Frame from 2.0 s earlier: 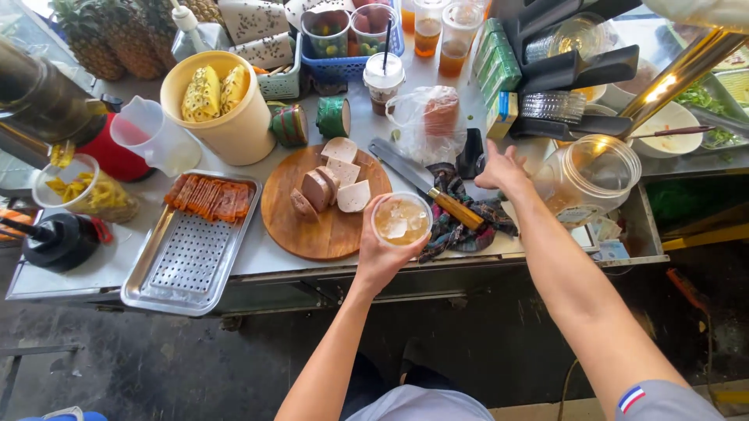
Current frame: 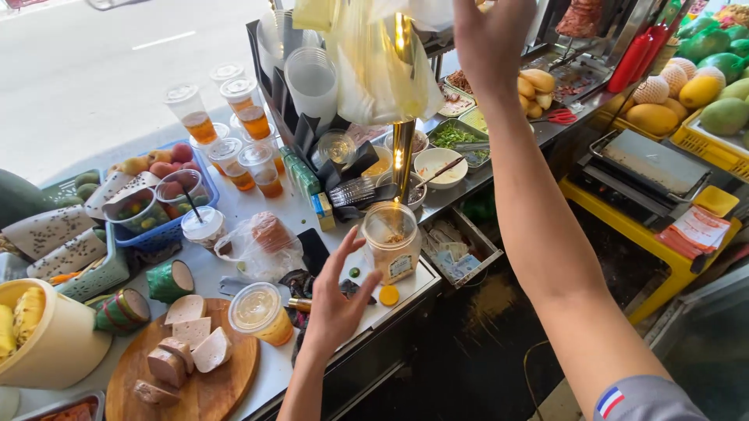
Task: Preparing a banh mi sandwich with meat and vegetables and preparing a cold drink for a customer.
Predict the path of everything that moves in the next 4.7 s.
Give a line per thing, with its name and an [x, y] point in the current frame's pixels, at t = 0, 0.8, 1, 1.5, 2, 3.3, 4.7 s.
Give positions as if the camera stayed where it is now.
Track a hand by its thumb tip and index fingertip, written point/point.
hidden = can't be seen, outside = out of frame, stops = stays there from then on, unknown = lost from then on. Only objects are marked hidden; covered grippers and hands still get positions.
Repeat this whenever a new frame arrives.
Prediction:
small clear cup carrier bag: hidden [422, 299] [369, 330] [321, 375] outside [235, 319] hidden
left hand: [380, 277]/[351, 228] [415, 300]/[421, 298] [363, 332]/[364, 336] [296, 396]/[288, 398] outside [195, 308]/[226, 310] outside
right hand: outside [422, 254]/[412, 274] [408, 301]/[391, 335] [330, 366]/[327, 374] [228, 382]/[226, 398] [253, 361]/[239, 316] outside

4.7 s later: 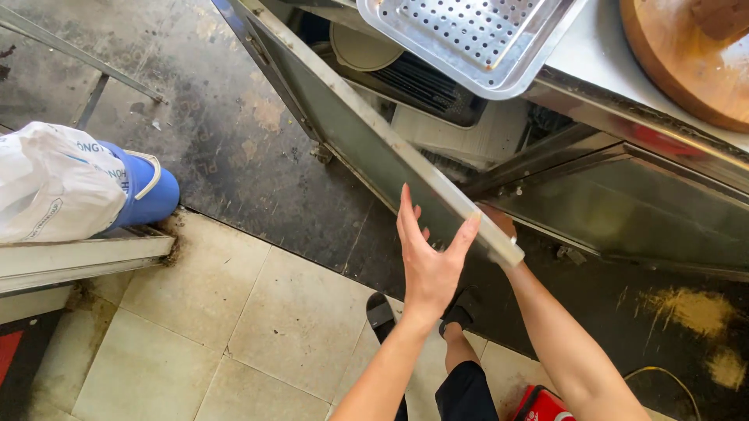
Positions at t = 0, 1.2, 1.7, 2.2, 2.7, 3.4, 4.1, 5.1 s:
metal-framed cabinet door: [374, 146] [512, 129] [633, 138] [633, 138] [633, 138] hidden hidden hidden
left hand: [478, 223]/[412, 186] [527, 133]/[507, 125] outside outside outside outside unknown
right hand: [472, 211]/[471, 201] outside unknown

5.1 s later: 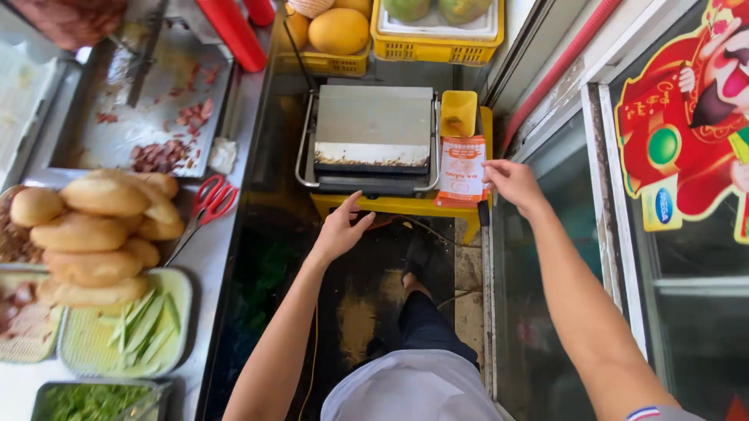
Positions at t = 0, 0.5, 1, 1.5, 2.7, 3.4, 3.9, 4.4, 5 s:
steel sandwich press lid with handle: [372, 131] [375, 128] [377, 122] [377, 122] [377, 124] [372, 88] [379, 78] [386, 68] [382, 70]
orange-handled basting brush: [456, 125] [462, 105] [463, 92] [463, 83] [466, 99] [480, 140] [371, 104] [373, 96] [389, 126]
left hand: [371, 217]/[360, 191] [353, 192]/[350, 186] [355, 185]/[354, 186] [356, 183]/[357, 183] [359, 183]/[359, 183] [322, 119]/[318, 119] unknown
right hand: [488, 168]/[482, 165] [459, 126]/[465, 113] [468, 92]/[467, 96] [468, 83]/[467, 86] [468, 93]/[467, 98] [493, 132]/[486, 137] [361, 102]/[356, 97] [364, 93]/[357, 82] [397, 104]/[394, 108]

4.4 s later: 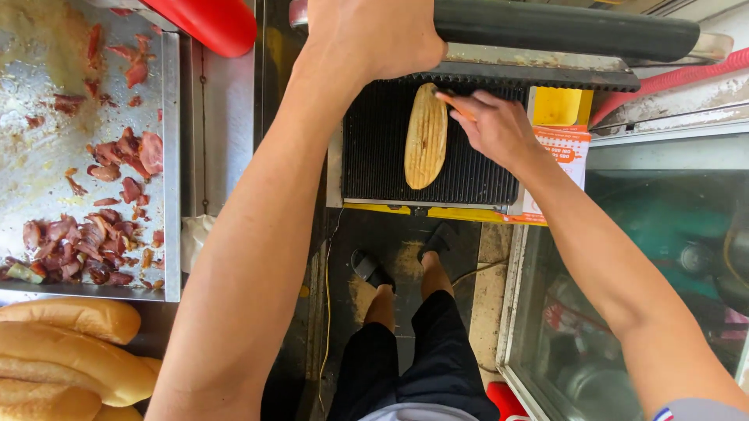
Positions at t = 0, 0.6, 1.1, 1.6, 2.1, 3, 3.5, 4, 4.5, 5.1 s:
steel sandwich press lid with handle: [491, 56] [485, 62] [478, 63] [452, 112] [426, 132] [439, 126] [439, 126] [439, 126] [439, 126] [453, 120]
orange-handled basting brush: [456, 104] [457, 128] [433, 170] [559, 103] [538, 98] stops
orange and white paper sleeve: [559, 166] [559, 166] [559, 166] [559, 166] [555, 174] [539, 267] outside outside outside [415, 284]
metal tongs: hidden hidden hidden hidden hidden hidden outside outside outside [475, 283]
left hand: [419, 35]/[411, 16] [420, 48]/[406, 18] [420, 54]/[401, 32] [391, 216]/[390, 205] [390, 251]/[380, 232] [537, 280]/[530, 261] outside outside [365, 372]/[351, 360] [392, 240]/[365, 226]
right hand: [452, 115]/[440, 92] [490, 111]/[481, 114] [436, 188]/[430, 170] [581, 131]/[587, 111] [569, 212]/[578, 217] [585, 250]/[571, 225] outside outside outside/[303, 417] [489, 301]/[476, 292]

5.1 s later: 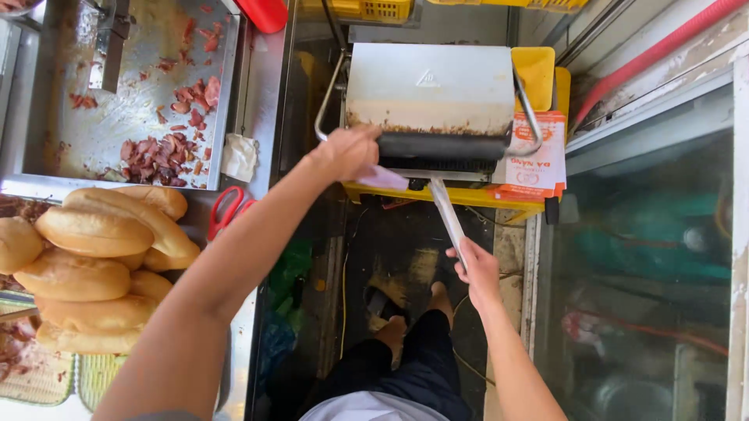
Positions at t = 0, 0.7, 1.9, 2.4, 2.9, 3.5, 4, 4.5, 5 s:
steel sandwich press lid with handle: [428, 91] [435, 61] [418, 118] stops
toasted banh mi sandwich: hidden [421, 140] [301, 195] [167, 380] [173, 368] stops
orange and white paper sleeve: [382, 178] [384, 113] [146, 167] [145, 382] [130, 384] stops
metal tongs: [449, 220] [430, 181] [393, 197] [191, 375] [171, 140] hidden hidden hidden hidden
left hand: [376, 175]/[356, 165] [370, 113]/[356, 103] [199, 198]/[191, 213] outside unknown
right hand: [464, 242]/[455, 239] [439, 209]/[437, 201] [457, 195]/[430, 181] [230, 341]/[236, 340] [212, 147]/[209, 123] unknown

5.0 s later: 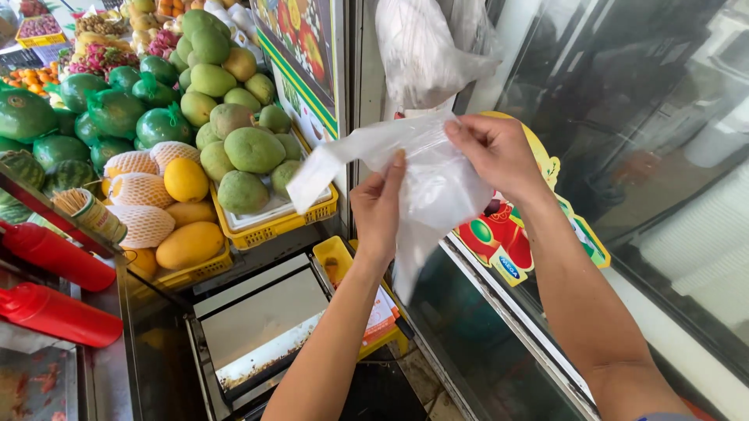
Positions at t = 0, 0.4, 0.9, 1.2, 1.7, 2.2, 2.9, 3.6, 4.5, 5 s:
translucent plastic takeaway bag: [404, 181] [311, 203] [263, 297] [261, 343] [246, 389] outside outside outside hidden hidden
translucent plastic takeaway bag: [451, 175] [421, 165] outside outside hidden hidden hidden hidden hidden hidden
left hand: [400, 160]/[413, 159] [288, 208]/[298, 202] [262, 298]/[251, 311] [242, 305]/[241, 315] [199, 377]/[204, 373] outside outside unknown
right hand: [449, 128]/[446, 137] [436, 129]/[432, 128] outside outside/[449, 3] [212, 338]/[208, 332] outside outside outside unknown

